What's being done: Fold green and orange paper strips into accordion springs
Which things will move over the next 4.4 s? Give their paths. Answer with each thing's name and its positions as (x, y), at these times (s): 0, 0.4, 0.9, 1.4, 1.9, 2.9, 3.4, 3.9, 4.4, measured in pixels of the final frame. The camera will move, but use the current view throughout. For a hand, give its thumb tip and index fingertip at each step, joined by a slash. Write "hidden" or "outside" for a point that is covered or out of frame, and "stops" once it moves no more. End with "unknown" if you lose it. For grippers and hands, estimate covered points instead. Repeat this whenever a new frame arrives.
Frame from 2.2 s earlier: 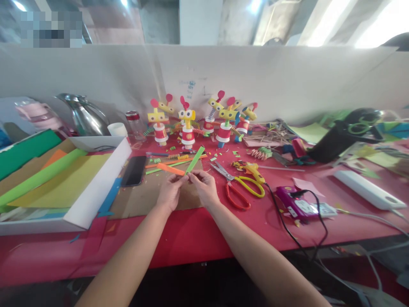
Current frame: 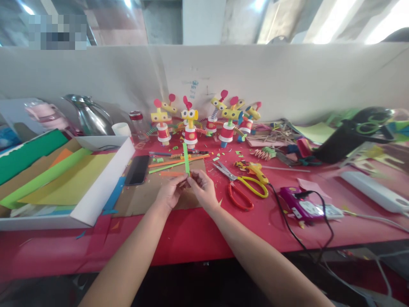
green paper strip: (187, 159) (189, 160) (193, 160) (191, 160) (186, 159) (181, 161) (177, 166) (173, 162) (180, 163)
orange paper strip: (183, 181) (184, 181) (175, 174) (185, 176) (198, 173) (202, 171) (201, 174) (186, 176) (192, 182)

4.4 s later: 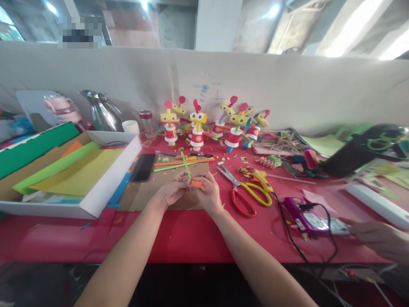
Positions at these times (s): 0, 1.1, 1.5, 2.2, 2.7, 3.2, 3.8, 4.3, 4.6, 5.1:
green paper strip: (186, 165) (168, 161) (172, 163) (180, 163) (176, 167) (176, 169) (171, 172) stops
orange paper strip: (197, 184) (181, 170) (191, 170) (200, 167) (197, 167) (192, 165) (188, 164) (192, 163) (193, 164) (186, 165)
left hand: (193, 184)/(190, 175) (180, 171)/(174, 171) (184, 173)/(177, 173) (190, 174)/(188, 173) (189, 176)/(186, 172) (186, 176)/(182, 172) (187, 175)/(183, 174) (188, 175)/(186, 174) (191, 175)/(186, 173) (186, 175)/(182, 172)
right hand: (192, 185)/(190, 182) (195, 178)/(194, 180) (185, 176)/(186, 174) (192, 173)/(191, 176) (190, 175)/(189, 179) (187, 180)/(186, 176) (188, 178)/(186, 176) (192, 173)/(190, 174) (192, 174)/(190, 174) (188, 178)/(187, 175)

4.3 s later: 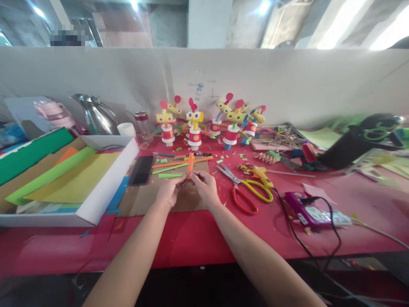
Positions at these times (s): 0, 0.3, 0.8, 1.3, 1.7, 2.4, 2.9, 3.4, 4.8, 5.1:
green paper strip: (170, 176) (171, 176) (168, 176) (172, 174) (172, 170) (175, 170) (178, 167) (175, 167) (158, 161) (159, 159)
orange paper strip: (191, 163) (192, 164) (185, 165) (189, 162) (191, 160) (194, 160) (198, 160) (191, 166) (174, 153) (177, 152)
left hand: (188, 175)/(185, 174) (190, 175)/(185, 174) (186, 175)/(181, 173) (191, 172)/(186, 171) (187, 171)/(185, 169) (189, 170)/(187, 170) (192, 169)/(192, 172) (189, 170)/(188, 170) (174, 161)/(171, 164) (177, 161)/(173, 162)
right hand: (192, 173)/(189, 174) (191, 174)/(189, 174) (187, 178)/(186, 175) (192, 175)/(191, 174) (189, 169)/(190, 170) (191, 171)/(191, 169) (194, 172)/(195, 172) (191, 175)/(191, 173) (175, 162)/(174, 161) (175, 163)/(174, 162)

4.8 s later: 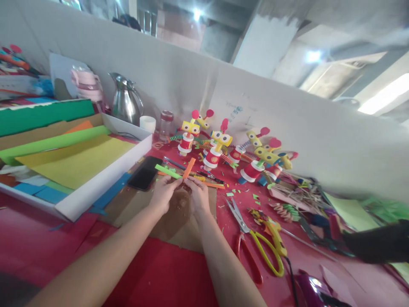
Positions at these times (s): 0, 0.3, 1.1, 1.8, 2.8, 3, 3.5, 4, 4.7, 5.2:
green paper strip: (168, 171) (170, 169) (172, 172) (170, 175) (169, 174) (171, 173) (170, 173) (171, 173) (173, 177) (191, 186)

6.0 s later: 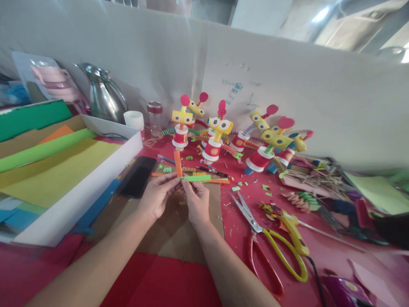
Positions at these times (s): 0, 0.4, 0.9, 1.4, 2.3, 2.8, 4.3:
green paper strip: (197, 178) (195, 177) (196, 176) (189, 172) (190, 169) (190, 169) (185, 165)
orange paper strip: (178, 164) (175, 165) (174, 168) (166, 169) (169, 175) (168, 175) (166, 177)
left hand: (180, 179)/(179, 174) (178, 180)/(176, 175) (182, 181)/(181, 180) (179, 182)/(177, 173) (182, 184)/(178, 185) (182, 183)/(181, 179) (182, 180)/(182, 177)

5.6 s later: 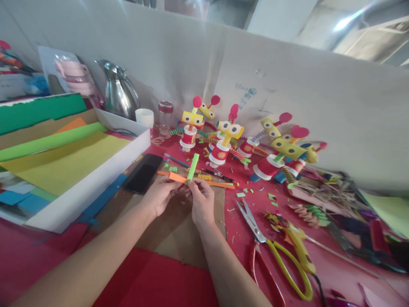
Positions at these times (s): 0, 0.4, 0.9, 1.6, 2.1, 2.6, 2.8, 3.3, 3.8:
green paper strip: (192, 168) (189, 167) (184, 164) (180, 165) (178, 168) (171, 169) (173, 170) (179, 169) (174, 168)
orange paper strip: (178, 177) (196, 185) (197, 180) (197, 178) (199, 178) (187, 173) (184, 173) (182, 172) (193, 179)

